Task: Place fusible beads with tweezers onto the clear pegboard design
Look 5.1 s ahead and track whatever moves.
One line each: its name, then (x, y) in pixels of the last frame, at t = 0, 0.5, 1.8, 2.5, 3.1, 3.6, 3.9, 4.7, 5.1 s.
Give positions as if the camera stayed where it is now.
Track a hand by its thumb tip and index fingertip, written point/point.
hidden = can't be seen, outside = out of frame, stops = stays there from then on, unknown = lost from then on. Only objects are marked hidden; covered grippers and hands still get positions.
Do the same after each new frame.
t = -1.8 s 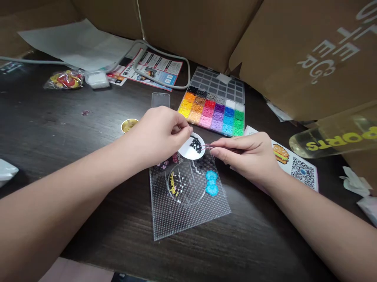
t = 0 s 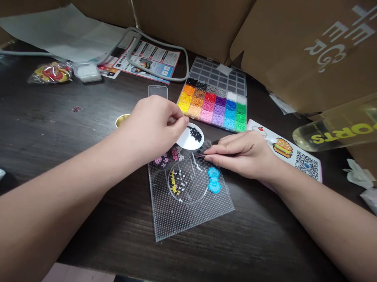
pink tweezers: (211, 154) (220, 144) (210, 152) (218, 139) (209, 151) (213, 148) (221, 142) (214, 155) (214, 155)
left hand: (184, 121)/(180, 134) (186, 124)/(181, 133) (185, 120)/(179, 131) (185, 121)/(182, 131) (182, 115)/(176, 131) (183, 119)/(177, 131) (192, 119)/(185, 132) (184, 113)/(179, 127) (185, 115)/(178, 129)
right hand: (206, 161)/(199, 160) (211, 153)/(211, 147) (204, 158)/(197, 155) (210, 146)/(209, 140) (203, 156)/(198, 154) (207, 154)/(205, 151) (210, 148)/(207, 141) (210, 161)/(203, 160) (210, 161)/(203, 159)

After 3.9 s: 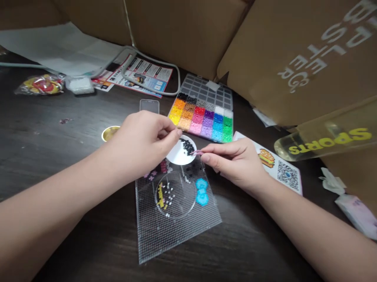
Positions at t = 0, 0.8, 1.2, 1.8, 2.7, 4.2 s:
small white dish of black beads: (181, 150) (178, 141) (179, 142) (179, 143) hidden (190, 145)
pink tweezers: (209, 154) (202, 165) (203, 165) (202, 166) (204, 164) (209, 170)
left hand: (182, 131)/(176, 143) (175, 125)/(170, 138) stops
right hand: (198, 159)/(196, 152) (199, 171)/(192, 170) (199, 171)/(192, 169) (199, 171)/(192, 169) (198, 170)/(190, 167) (204, 176)/(197, 174)

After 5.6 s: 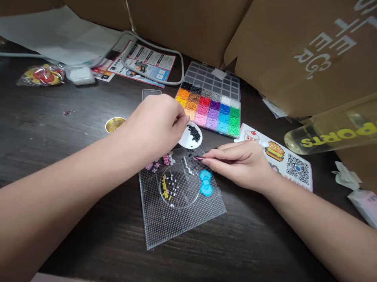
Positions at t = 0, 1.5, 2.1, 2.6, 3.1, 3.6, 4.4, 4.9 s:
pink tweezers: (210, 158) (211, 164) (210, 164) (212, 161) (219, 147) (212, 163) stops
left hand: (184, 119)/(174, 133) (182, 117)/(174, 129) (183, 117)/(176, 127) (185, 119)/(176, 133) (189, 122)/(182, 136) (187, 118)/(178, 131) stops
right hand: (203, 164)/(197, 160) (207, 170)/(199, 167) (205, 172)/(198, 169) (207, 167)/(202, 164) (207, 153)/(205, 149) (207, 170)/(200, 168) stops

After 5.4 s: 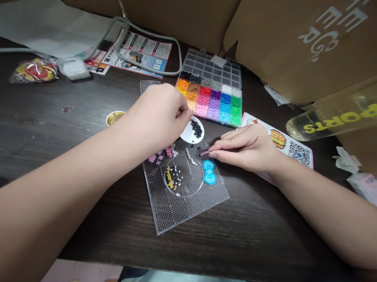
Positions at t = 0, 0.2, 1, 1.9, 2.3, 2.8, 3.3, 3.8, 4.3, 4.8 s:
small white dish of black beads: (192, 130) (196, 137) (192, 129) (193, 130) (192, 131) (200, 137) (199, 137) (199, 138) (194, 131) (190, 127)
pink tweezers: (215, 150) (223, 140) (221, 146) (220, 147) (222, 145) (229, 135) (216, 144) (223, 138) (225, 133) (212, 160)
left hand: (190, 111)/(180, 125) (192, 119)/(187, 129) (191, 109)/(178, 125) (192, 109)/(179, 125) (190, 112)/(179, 126) (196, 119)/(190, 132) unknown
right hand: (209, 157)/(204, 156) (212, 146)/(211, 142) (217, 151)/(210, 150) (216, 152)/(210, 151) (216, 150)/(212, 148) (216, 141)/(218, 135) (210, 149)/(205, 145) (211, 146)/(211, 139) (213, 139)/(214, 135) (209, 168)/(202, 163)

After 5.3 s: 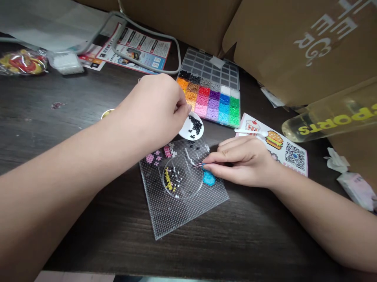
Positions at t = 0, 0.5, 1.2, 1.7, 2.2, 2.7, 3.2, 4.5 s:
small white dish of black beads: hidden hidden (191, 127) (191, 126) (191, 127) (201, 137) (198, 133) (200, 133)
pink tweezers: (210, 164) (225, 137) (207, 191) (208, 191) (206, 191) (235, 150) (191, 181) (176, 184)
right hand: (205, 169)/(199, 168) (215, 140)/(212, 138) (203, 194)/(200, 199) (204, 193)/(200, 195) (204, 192)/(201, 196) (225, 149)/(218, 152) (178, 181)/(177, 190) (168, 184)/(164, 191)

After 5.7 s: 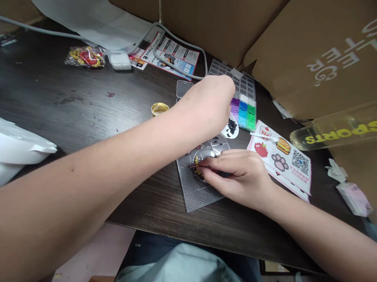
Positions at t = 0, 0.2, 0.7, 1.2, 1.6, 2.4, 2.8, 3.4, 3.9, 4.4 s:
small white dish of black beads: (230, 128) (229, 128) (228, 128) (224, 138) (215, 122) (215, 122) (216, 128) (215, 123) stops
pink tweezers: (209, 168) (208, 168) (208, 167) (256, 142) (241, 140) (238, 141) (247, 134) (240, 139) (237, 141) (237, 141)
left hand: (220, 106)/(218, 122) (221, 107)/(218, 122) (219, 106)/(219, 118) (231, 125)/(219, 134) (218, 110)/(209, 117) (216, 107)/(207, 117) (219, 114)/(210, 122) (217, 110)/(207, 119) stops
right hand: (201, 168)/(196, 171) (201, 167)/(194, 170) (202, 167)/(197, 171) (244, 140)/(238, 138) (234, 142)/(227, 141) (232, 145)/(226, 143) (238, 138)/(235, 135) (233, 143)/(229, 139) (230, 145)/(223, 142) (231, 145)/(223, 143)

